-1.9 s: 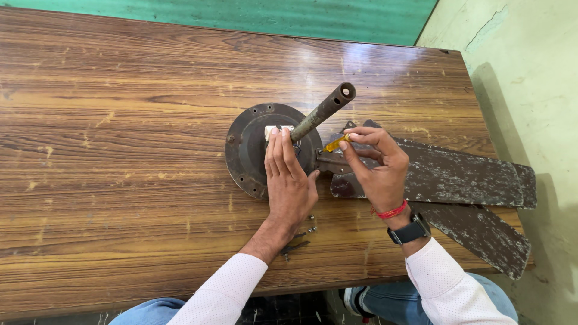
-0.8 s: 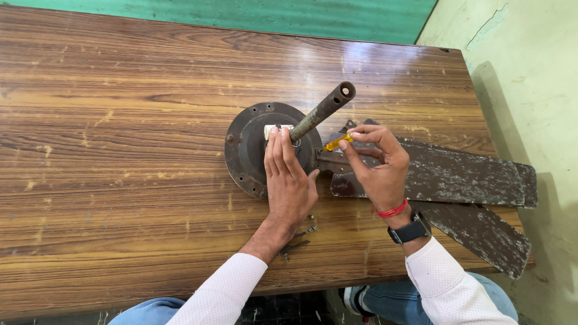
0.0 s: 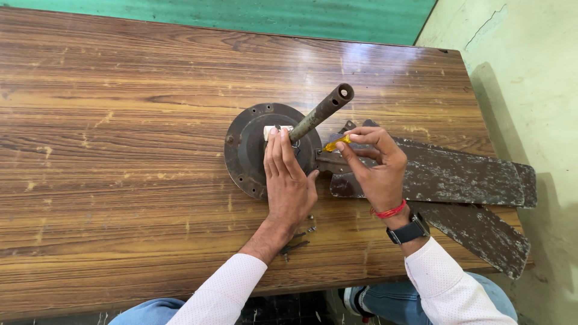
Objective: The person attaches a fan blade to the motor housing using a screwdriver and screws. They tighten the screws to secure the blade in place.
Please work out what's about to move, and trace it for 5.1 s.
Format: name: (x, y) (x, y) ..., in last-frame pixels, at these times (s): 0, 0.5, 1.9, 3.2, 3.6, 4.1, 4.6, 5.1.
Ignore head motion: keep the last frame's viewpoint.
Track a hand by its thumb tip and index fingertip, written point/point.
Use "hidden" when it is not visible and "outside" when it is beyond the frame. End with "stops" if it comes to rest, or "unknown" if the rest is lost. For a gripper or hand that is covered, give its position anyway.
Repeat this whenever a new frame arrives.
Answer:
yellow-handled screwdriver: (334, 144) (334, 145) (334, 144) (336, 143) (345, 151) hidden hidden hidden
right hand: (341, 144)/(351, 139) (342, 144)/(350, 138) (341, 145)/(351, 137) (345, 141)/(357, 131) (357, 152)/(339, 148) (326, 175)/(330, 151) stops

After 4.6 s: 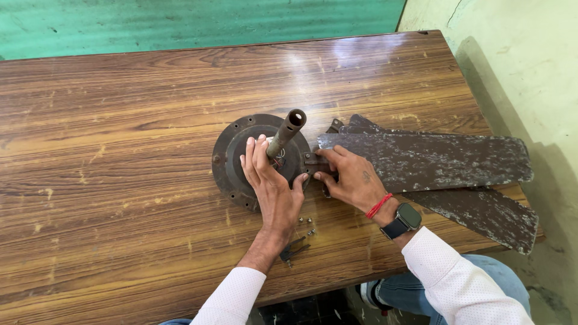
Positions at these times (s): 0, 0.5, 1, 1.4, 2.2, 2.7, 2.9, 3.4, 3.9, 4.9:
yellow-handled screwdriver: hidden hidden (313, 186) (314, 186) (334, 175) (330, 173) (329, 173) (329, 173) (332, 171) (338, 167)
small metal screw: (309, 220) (309, 220) (309, 220) (310, 222) (310, 168) stops
right hand: (317, 177)/(317, 153) (316, 177)/(317, 153) (318, 222)/(314, 211) (314, 227)/(304, 217) (319, 176)/(311, 168) (314, 176)/(312, 166) (314, 176)/(311, 166) (314, 176)/(309, 166) (313, 176)/(310, 166) (321, 165)/(319, 159)

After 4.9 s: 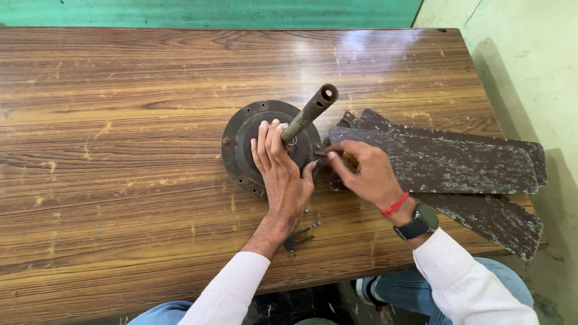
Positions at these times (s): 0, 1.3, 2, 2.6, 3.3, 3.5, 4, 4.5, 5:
yellow-handled screwdriver: (349, 159) (333, 155) (331, 156) (330, 154) (338, 159) (337, 159) stops
small metal screw: (317, 160) (314, 164) (314, 164) (314, 165) (324, 169) (323, 166) (321, 169) stops
left hand: (313, 162)/(280, 127) (311, 162)/(280, 125) (311, 162)/(280, 126) (307, 163)/(280, 125) (316, 187)/(280, 126) (308, 194)/(275, 133) (296, 192)/(275, 139) stops
right hand: (332, 156)/(330, 150) (335, 156)/(334, 132) (333, 157)/(331, 132) (333, 159)/(341, 135) (342, 163)/(347, 150) (341, 164)/(346, 153) (340, 163)/(343, 151) (342, 161)/(342, 150) (344, 159)/(346, 152)

